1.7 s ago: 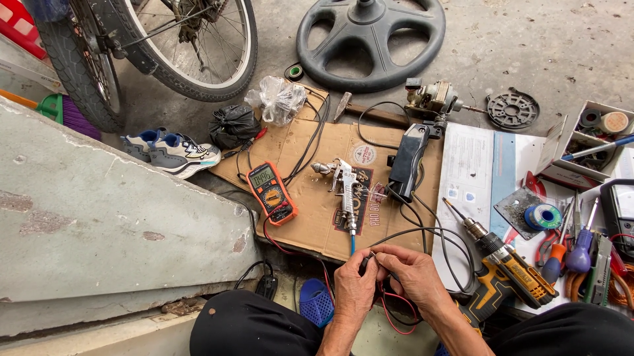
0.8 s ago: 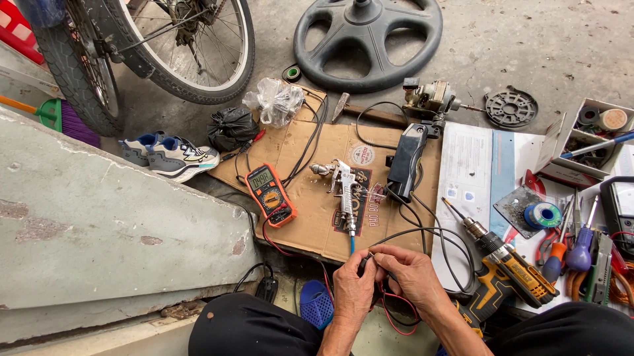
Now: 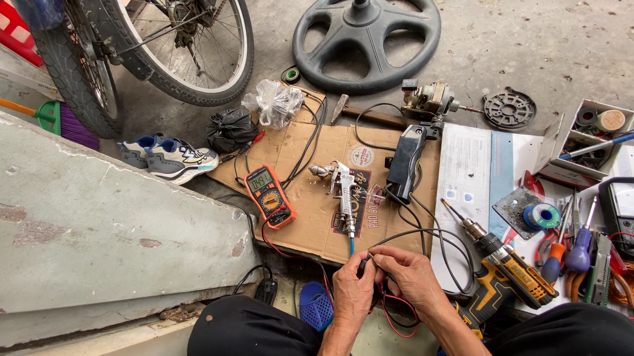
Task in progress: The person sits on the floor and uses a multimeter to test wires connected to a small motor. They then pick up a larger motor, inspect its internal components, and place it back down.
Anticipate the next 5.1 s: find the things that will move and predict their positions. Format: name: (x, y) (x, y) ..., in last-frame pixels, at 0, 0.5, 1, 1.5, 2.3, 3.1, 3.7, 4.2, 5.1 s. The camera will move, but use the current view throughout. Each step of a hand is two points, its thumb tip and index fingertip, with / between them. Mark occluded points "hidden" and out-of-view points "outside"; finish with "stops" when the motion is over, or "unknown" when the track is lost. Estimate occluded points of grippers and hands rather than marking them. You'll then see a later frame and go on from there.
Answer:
black power plug with cord: (362, 266) (362, 266) (362, 267) (363, 267) (362, 259) (353, 247) (355, 248) (370, 257) (366, 266)
red multimeter probe with lead: (382, 285) (382, 284) (382, 286) (382, 285) (377, 283) (368, 248) (373, 254) (385, 277) (381, 290)
black multimeter probe with lead: (385, 272) (385, 272) (384, 273) (385, 272) (383, 263) (379, 160) (377, 163) (390, 257) (381, 267)
left hand: (372, 260)/(375, 256) (371, 260)/(374, 256) (371, 260)/(375, 257) (372, 259)/(375, 258) (369, 249)/(374, 247) (359, 230)/(364, 232) (363, 234)/(366, 235) (378, 250)/(377, 244) (374, 260)/(372, 254)
right hand: (377, 258)/(366, 255) (377, 259)/(366, 255) (378, 258)/(365, 256) (377, 257)/(366, 255) (375, 247)/(366, 246) (387, 157)/(389, 159) (377, 161)/(380, 170) (382, 247)/(374, 242) (376, 257)/(367, 255)

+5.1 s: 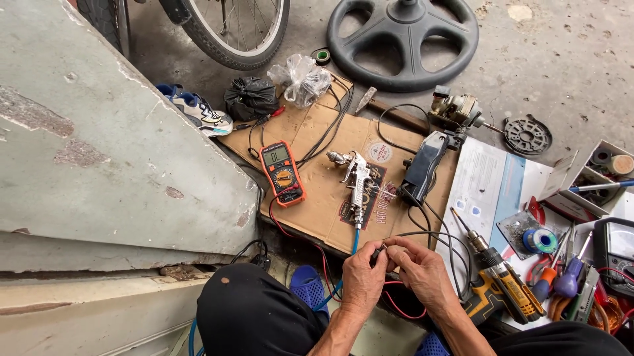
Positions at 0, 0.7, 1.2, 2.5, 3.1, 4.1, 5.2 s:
black power plug with cord: (375, 256) (374, 257) (373, 256) (374, 256) (361, 237) (369, 241) (373, 243)
red multimeter probe with lead: (386, 282) (385, 285) (385, 282) (385, 282) (378, 265) (383, 264) (388, 263)
black multimeter probe with lead: (394, 259) (394, 262) (395, 262) (394, 261) (397, 183) (398, 160) (400, 157)
left hand: (384, 252)/(383, 246) (386, 252)/(385, 249) (383, 252)/(383, 250) (384, 251)/(385, 249) (370, 229)/(374, 229) (377, 229)/(381, 229) (382, 232)/(385, 233)
right hand: (391, 249)/(381, 245) (390, 249)/(380, 249) (391, 249)/(378, 250) (391, 253)/(379, 252) (399, 184)/(401, 180) (407, 159)/(409, 168) (400, 161)/(410, 164)

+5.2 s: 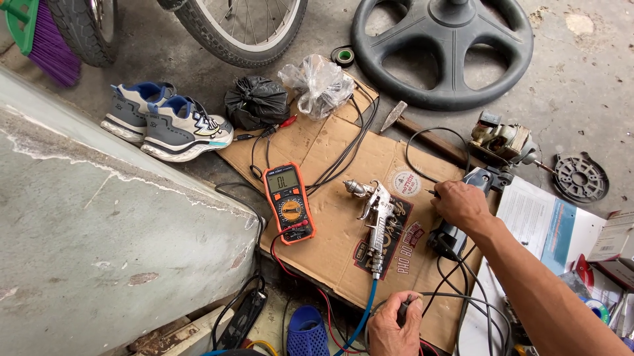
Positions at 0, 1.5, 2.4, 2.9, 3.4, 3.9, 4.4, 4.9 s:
black power plug with cord: (403, 311) (431, 346) (448, 351) (445, 355) outside (386, 336) stops
red multimeter probe with lead: (421, 343) outside outside outside outside outside outside outside
black multimeter probe with lead: (434, 194) (393, 332) outside outside outside outside outside outside
left hand: (415, 301)/(418, 299) (413, 326)/(414, 319) (411, 336)/(409, 321) (415, 345)/(418, 332) (417, 343)/(414, 332) (411, 336)/(405, 330) (411, 341)/(408, 335) (407, 343)/(402, 325)
right hand: (433, 199)/(446, 205) (418, 346)/(417, 354) (430, 351)/(423, 343) outside/(413, 353) outside/(411, 355) (441, 351)/(420, 332) (433, 353)/(416, 343) (421, 355)/(406, 342)

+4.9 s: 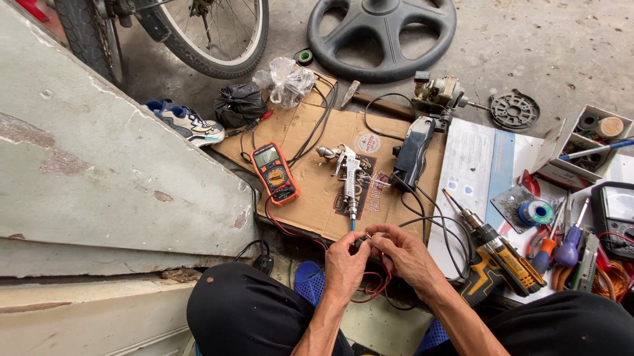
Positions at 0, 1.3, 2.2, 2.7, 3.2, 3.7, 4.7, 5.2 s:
red multimeter probe with lead: (381, 262) (380, 275) (380, 266) stops

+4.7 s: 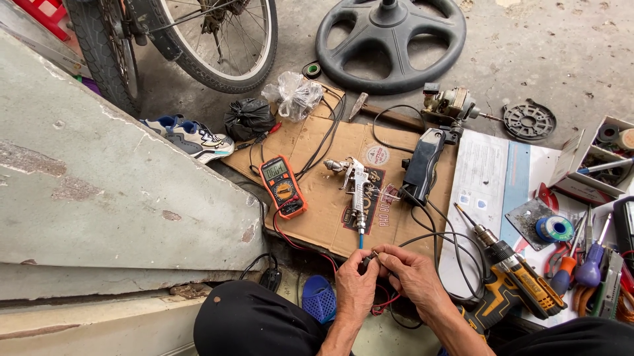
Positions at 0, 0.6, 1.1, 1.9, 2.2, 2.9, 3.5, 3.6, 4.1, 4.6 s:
black power plug with cord: (364, 265) (373, 263) (370, 253) stops
black multimeter probe with lead: (388, 270) (396, 266) (385, 248) (385, 253) (387, 256) stops
left hand: (377, 259)/(377, 260) (381, 257)/(379, 252) (376, 244)/(381, 243) (374, 248)/(375, 242) (376, 247)/(378, 244) stops
right hand: (382, 256)/(372, 253) (389, 253)/(382, 250) (383, 242)/(377, 241) stops

